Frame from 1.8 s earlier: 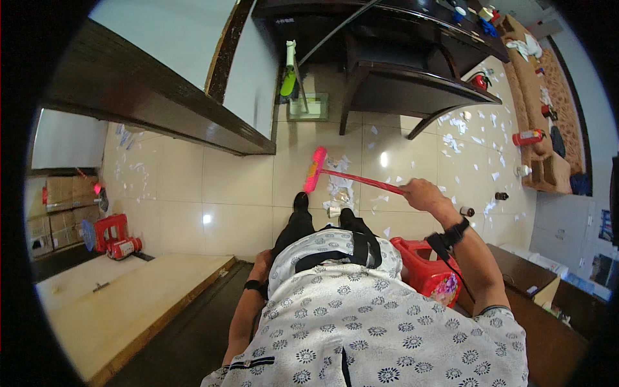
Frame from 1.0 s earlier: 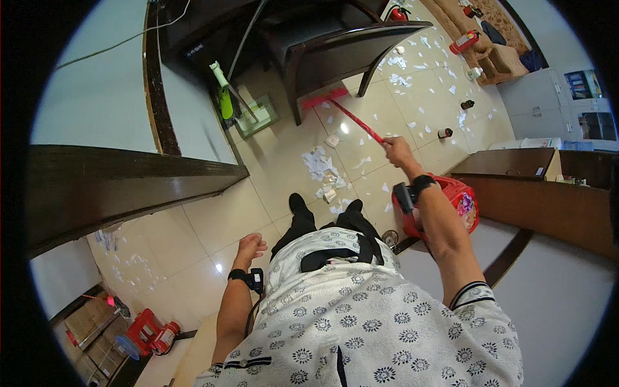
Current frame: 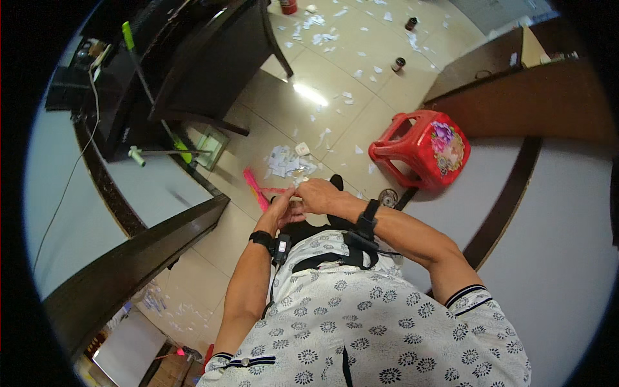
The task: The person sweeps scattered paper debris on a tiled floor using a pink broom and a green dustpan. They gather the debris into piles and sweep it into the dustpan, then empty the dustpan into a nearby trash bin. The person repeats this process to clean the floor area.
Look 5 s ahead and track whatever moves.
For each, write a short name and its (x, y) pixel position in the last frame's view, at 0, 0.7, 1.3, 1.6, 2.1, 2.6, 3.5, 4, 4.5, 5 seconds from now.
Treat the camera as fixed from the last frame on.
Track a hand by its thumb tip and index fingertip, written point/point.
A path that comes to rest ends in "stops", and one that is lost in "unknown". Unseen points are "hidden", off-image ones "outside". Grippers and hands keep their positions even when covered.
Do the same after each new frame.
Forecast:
pink broom: (265, 191) (346, 134) (295, 174) (312, 213) (325, 244) (328, 248) (346, 198) (320, 179) (283, 218) (290, 150)
pile of white paper scraps: (288, 162) (288, 162) (288, 162) (288, 162) (288, 162) (288, 162) (288, 162) (288, 162) (288, 162) (300, 115)
left hand: (293, 186)/(302, 196) (342, 142)/(346, 151) (304, 200)/(301, 205) (294, 198)/(293, 204) (247, 172)/(247, 176) (235, 178)/(236, 179) (252, 125)/(253, 127) (266, 133)/(266, 138) (260, 140)/(259, 145) (258, 140)/(258, 144)
right hand: (309, 202)/(306, 198) (386, 178)/(380, 169) (280, 273)/(298, 252) (276, 287)/(293, 271) (299, 252)/(299, 251) (299, 270)/(301, 269) (319, 194)/(317, 194) (293, 218)/(293, 219) (280, 230)/(279, 231) (297, 161)/(296, 164)

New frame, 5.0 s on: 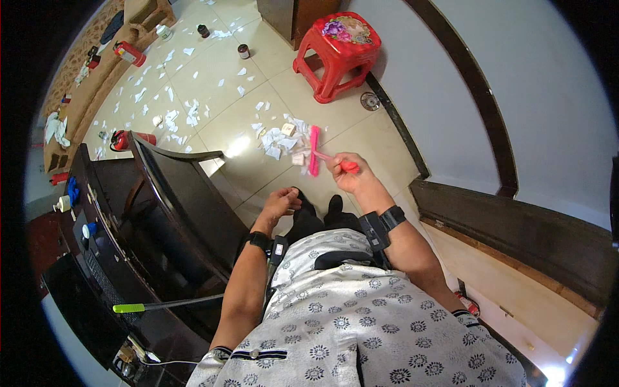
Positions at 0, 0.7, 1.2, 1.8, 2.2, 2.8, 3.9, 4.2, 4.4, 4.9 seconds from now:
pink broom: (324, 158) (325, 174) (294, 143) (389, 142) (399, 122) (283, 94) (305, 128) (305, 115) (283, 89) (252, 92)
pile of white paper scraps: (285, 142) (274, 141) (240, 141) (259, 131) (259, 131) (259, 131) (259, 131) (259, 131) (259, 131) (246, 123)
left hand: (296, 190)/(298, 193) (289, 193)/(292, 197) (286, 192)/(289, 194) (291, 180)/(296, 182) (302, 185)/(302, 189) (286, 166)/(291, 168) (316, 125)/(321, 124) (314, 92)/(316, 92) (293, 61)/(291, 61) (266, 78)/(268, 75)
right hand: (337, 154)/(338, 156) (337, 172)/(336, 172) (344, 155)/(340, 158) (427, 150)/(424, 152) (423, 134)/(415, 131) (297, 77)/(300, 79) (339, 75)/(331, 89) (322, 68)/(321, 73) (297, 38)/(297, 45) (270, 38)/(267, 54)

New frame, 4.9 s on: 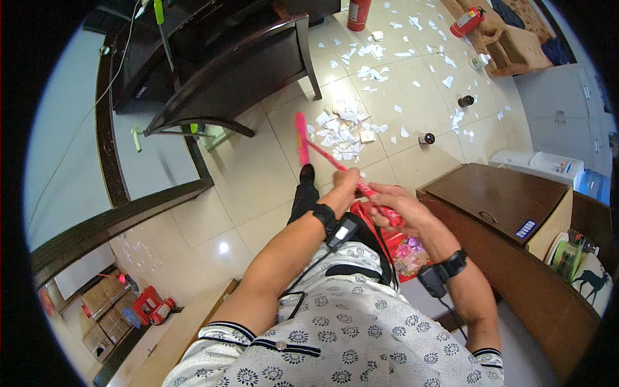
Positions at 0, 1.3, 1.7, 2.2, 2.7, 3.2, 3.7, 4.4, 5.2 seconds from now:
pink broom: (332, 161) (340, 158) (398, 167) (403, 180) (400, 159) (351, 152) (333, 157) (260, 155) (264, 167)
pile of white paper scraps: (342, 131) (392, 115) stops
left hand: (356, 172)/(360, 175) (358, 176)/(359, 178) (409, 179)/(408, 181) (421, 189)/(423, 191) (412, 170)/(414, 174) (384, 146)/(388, 150) (278, 162)/(285, 165) (148, 139)/(138, 150) (155, 144)/(156, 145)
right hand: (375, 199)/(362, 190) (378, 206)/(380, 205) (434, 204)/(433, 197) (457, 219)/(455, 214) (444, 213)/(441, 205) (401, 162)/(396, 160) (390, 172)/(385, 167) (288, 200)/(284, 190) (276, 209)/(277, 201)

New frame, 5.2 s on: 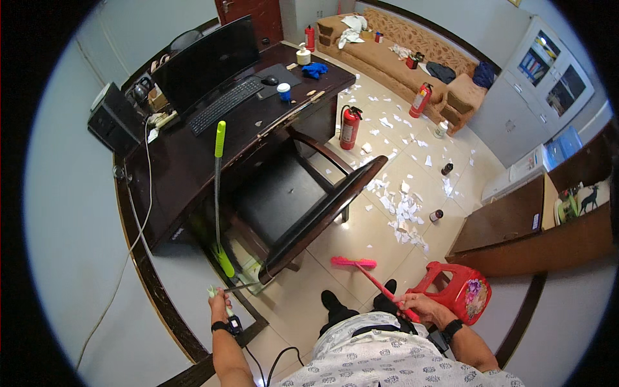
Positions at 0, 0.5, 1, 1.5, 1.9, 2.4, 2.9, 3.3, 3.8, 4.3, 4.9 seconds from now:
pink broom: (375, 283) (389, 277) (420, 288) (468, 267) (458, 252) (443, 217) (461, 196) (457, 191) (451, 194) (454, 184) (457, 186)
green long-handled dustpan: (257, 277) (286, 306) (325, 303) (365, 259) (377, 241) (380, 238) (392, 231) (399, 219) (400, 216) stops
pile of white paper scraps: (403, 210) (403, 210) (403, 210) (403, 210) (403, 210) (416, 199) (448, 181) (442, 179) (439, 170) stops
left hand: (221, 289)/(222, 289) (253, 316)/(253, 317) (326, 317)/(324, 311) (387, 264)/(388, 258) (401, 235)/(401, 229) (407, 220)/(406, 214) (419, 209)/(417, 204) (427, 203)/(423, 198) (429, 192)/(426, 189) (431, 192)/(427, 189) (426, 193)/(423, 188)
right hand: (402, 306)/(395, 302) (402, 289)/(397, 287) (426, 298)/(426, 302) (469, 294)/(464, 288) (451, 264)/(451, 264) (445, 237)/(445, 239) (463, 212)/(460, 210) (457, 201)/(455, 203) (461, 211)/(457, 211) (458, 198)/(455, 199) (467, 202)/(463, 203)

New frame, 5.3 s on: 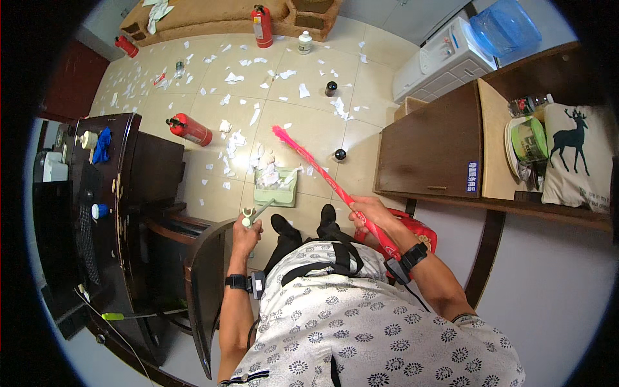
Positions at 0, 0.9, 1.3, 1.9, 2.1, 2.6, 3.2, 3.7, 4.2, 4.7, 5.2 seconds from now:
pink broom: (329, 180) (358, 151) (386, 129) (386, 106) (372, 106) (355, 70) (407, 77) (420, 109) (411, 121) stops
green long-handled dustpan: (275, 188) (267, 149) (308, 95) (335, 52) (328, 40) (329, 1) (378, 8) (400, 18) (396, 24) (373, 45) (370, 51)
pile of white paper scraps: (272, 173) (263, 138) (296, 95) (316, 59) (311, 49) (320, 15) (364, 19) (381, 28) (377, 33) (360, 50) (359, 56)
left hand: (260, 222)/(256, 213) (232, 191)/(228, 180) (243, 125)/(238, 118) (274, 31)/(269, 31) (278, 15)/(274, 16) outside outside outside outside outside outside
right hand: (352, 205)/(346, 203) (375, 185)/(370, 178) (395, 150)/(392, 150) (378, 119)/(377, 119) (363, 118)/(363, 120) (359, 88)/(354, 91) (412, 90)/(408, 89) (439, 127)/(434, 122) (395, 122)/(389, 124) (406, 119)/(397, 116) (405, 123)/(401, 120)

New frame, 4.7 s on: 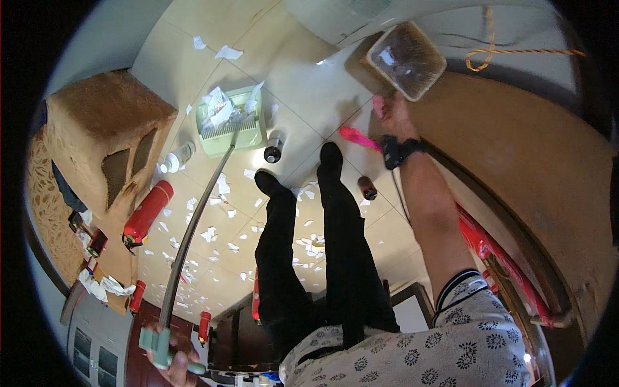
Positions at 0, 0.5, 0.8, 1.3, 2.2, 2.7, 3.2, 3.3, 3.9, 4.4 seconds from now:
green long-handled dustpan: (232, 124) (241, 115) (244, 111) (243, 119) hidden (492, 320) (503, 257) (541, 313) (531, 292) (509, 248)
beige plastic trash bin: (404, 62) (402, 63) (402, 65) (363, 85) (376, 77) (376, 77) (376, 77) (376, 77) (376, 77) hidden
pile of white paper scraps: (224, 108) (235, 101) (237, 96) (237, 104) hidden (524, 294) (524, 234) (558, 296) (544, 276) (521, 233)
left hand: (178, 353)/(158, 328) (182, 346)/(174, 330) (186, 344)/(180, 333) (202, 369)/(183, 350) unknown
right hand: (399, 92)/(381, 96) (393, 78)/(384, 78) (383, 80)/(376, 77) (339, 112)/(333, 116) (224, 337)/(209, 311) (319, 281)/(328, 265) (402, 236)/(418, 196) (411, 242)/(415, 217) (453, 263)/(449, 243) (444, 265)/(441, 249)

